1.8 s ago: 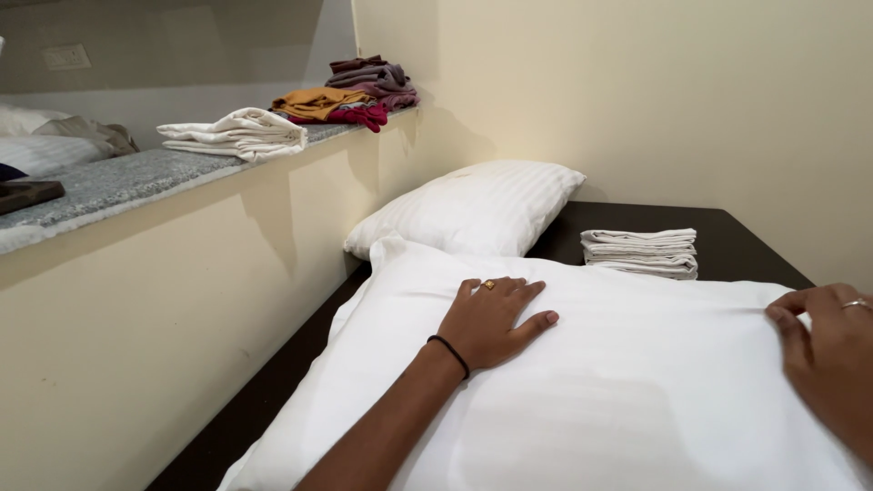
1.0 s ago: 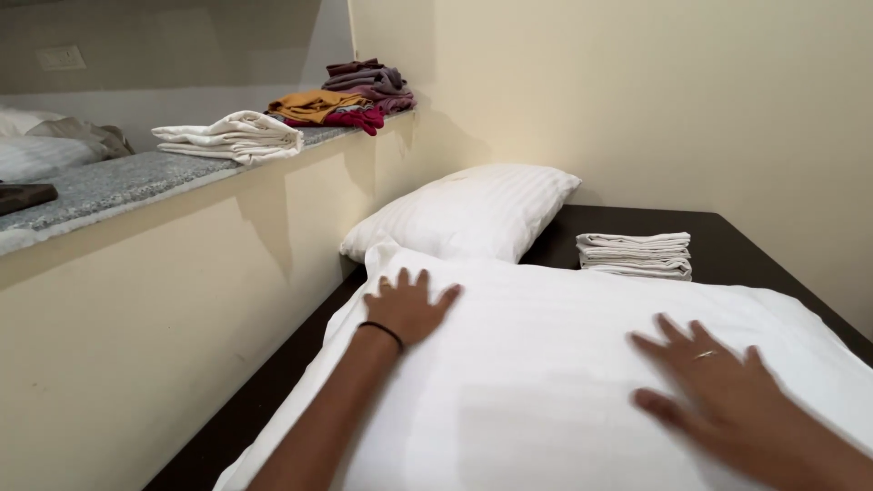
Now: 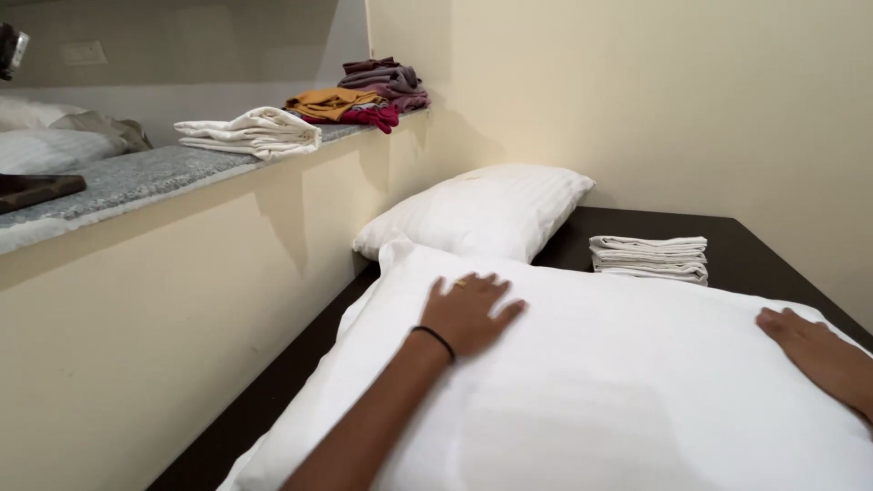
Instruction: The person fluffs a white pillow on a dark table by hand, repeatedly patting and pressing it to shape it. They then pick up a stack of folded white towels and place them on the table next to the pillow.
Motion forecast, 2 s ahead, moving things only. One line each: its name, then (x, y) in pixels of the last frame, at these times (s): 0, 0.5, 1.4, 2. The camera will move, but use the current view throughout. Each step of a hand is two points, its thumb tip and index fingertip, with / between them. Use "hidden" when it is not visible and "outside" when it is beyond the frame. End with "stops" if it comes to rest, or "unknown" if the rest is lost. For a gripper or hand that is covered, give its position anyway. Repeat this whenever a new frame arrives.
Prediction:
left hand: (523, 309)/(507, 283) (505, 287)/(473, 283) (514, 271)/(504, 275) (576, 308)/(532, 287)
right hand: (754, 321)/(771, 319) (755, 316)/(777, 315) (761, 316)/(779, 318) (759, 335)/(776, 339)

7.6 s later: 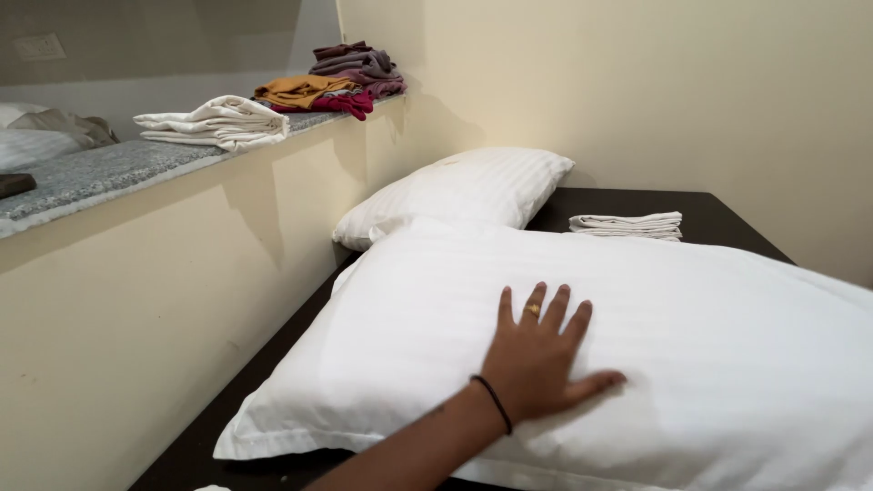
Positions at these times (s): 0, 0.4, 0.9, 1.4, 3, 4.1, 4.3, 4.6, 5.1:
white pillow with flanged pillowcase: (566, 352) (562, 350) (561, 351) (561, 353) (557, 354) (600, 319) (596, 206) (571, 346) (571, 360)
left hand: (612, 378)/(572, 300) (523, 308)/(510, 297) (645, 446)/(625, 364) (651, 410)/(640, 412) (406, 266)/(398, 270) (375, 260)/(373, 261) (360, 237)/(353, 204) (334, 295)/(339, 292) (407, 292)/(365, 298)

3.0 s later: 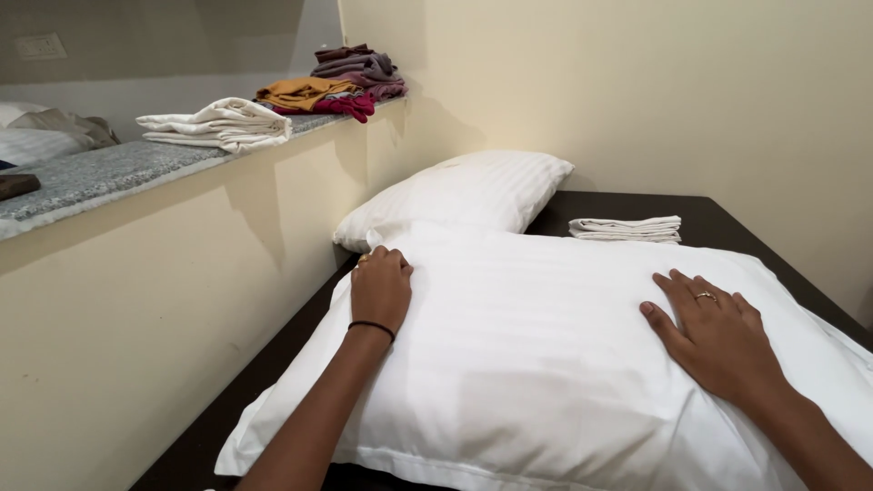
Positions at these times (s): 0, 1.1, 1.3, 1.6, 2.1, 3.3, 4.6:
white pillow with flanged pillowcase: (559, 355) (602, 319) (599, 208) (572, 346) (573, 360) (564, 353) (572, 371)
left hand: (409, 266)/(401, 270) (379, 259)/(376, 260) (364, 237)/(357, 203) (337, 295)/(342, 291) (410, 292)/(368, 298) (403, 272)/(394, 284) (473, 286)/(455, 281)

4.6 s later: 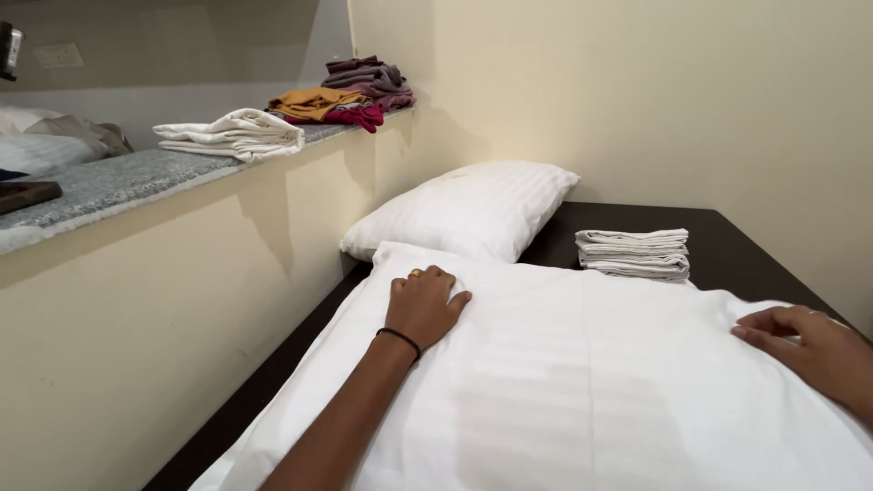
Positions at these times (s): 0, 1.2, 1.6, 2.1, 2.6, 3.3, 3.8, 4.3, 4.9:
white pillow with flanged pillowcase: (566, 382) (554, 383) (561, 383) (557, 411) (570, 415) (549, 413) (561, 383) (570, 390) (571, 389)
left hand: (468, 295)/(450, 290) (463, 260)/(463, 268) (498, 256)/(499, 260) (507, 265)/(490, 274) (523, 273)/(497, 278) (696, 444)/(604, 333) (577, 320)/(552, 278) (541, 304)/(509, 293) (561, 380)/(558, 372)
right hand: (742, 329)/(751, 332) (713, 320)/(723, 308) (709, 326)/(718, 310) (739, 309)/(748, 309) (776, 297)/(801, 309) (660, 408)/(666, 343) (706, 328)/(715, 311) (674, 358)/(690, 307) (644, 357)/(660, 309)

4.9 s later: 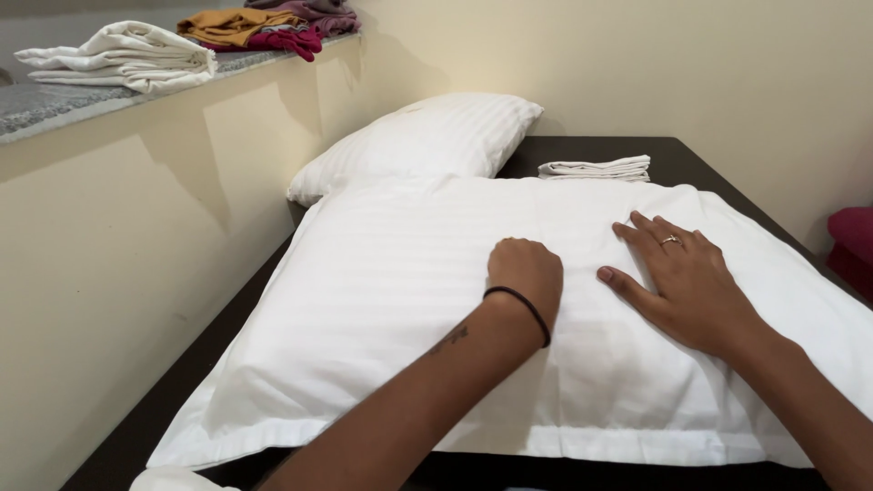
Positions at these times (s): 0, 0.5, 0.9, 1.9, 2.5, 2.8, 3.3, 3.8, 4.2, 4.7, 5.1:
left hand: (522, 306)/(519, 299) (425, 230)/(396, 226) (377, 232)/(354, 245) (470, 231)/(425, 251) (539, 255)/(505, 246) (537, 246)/(516, 251) (553, 228)/(535, 236) (441, 218)/(421, 208) (348, 213)/(303, 211) (326, 212)/(323, 221) (370, 213)/(345, 199)
right hand: (603, 276)/(619, 228) (604, 272)/(618, 227) (600, 271)/(612, 226) (606, 273)/(625, 273) (610, 271)/(626, 272) (610, 269)/(627, 271) (598, 281)/(617, 270) (663, 246)/(685, 227) (714, 237)/(740, 233) (719, 236)/(744, 235) (727, 239)/(753, 266)

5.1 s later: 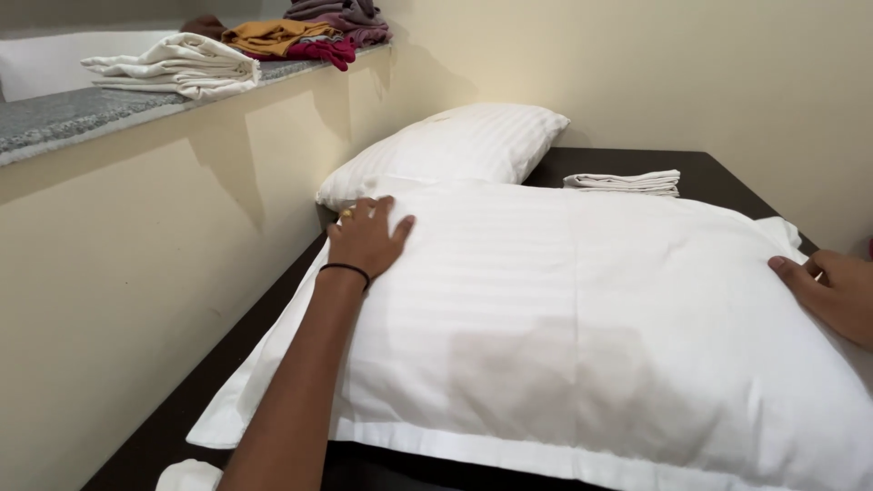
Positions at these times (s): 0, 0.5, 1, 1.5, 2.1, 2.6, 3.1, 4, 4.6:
white pillow with flanged pillowcase: (557, 325) (554, 328) (549, 328) (548, 327) (541, 349) (538, 348) (541, 352) (528, 351) (538, 322)
left hand: (402, 218)/(377, 203) (563, 271)/(511, 219) (612, 297)/(580, 236) (617, 296)/(569, 253) (625, 296)/(543, 298) (606, 277)/(554, 301) (609, 278)/(575, 288) (633, 417)/(560, 341) (634, 396)/(613, 279)
right hand: (773, 258)/(800, 288) (676, 269)/(699, 237) (647, 266)/(659, 236) (722, 251)/(734, 238) (713, 266)/(745, 284) (816, 288)/(814, 280) (837, 301)/(823, 296) (742, 320)/(801, 344) (658, 296)/(678, 251)

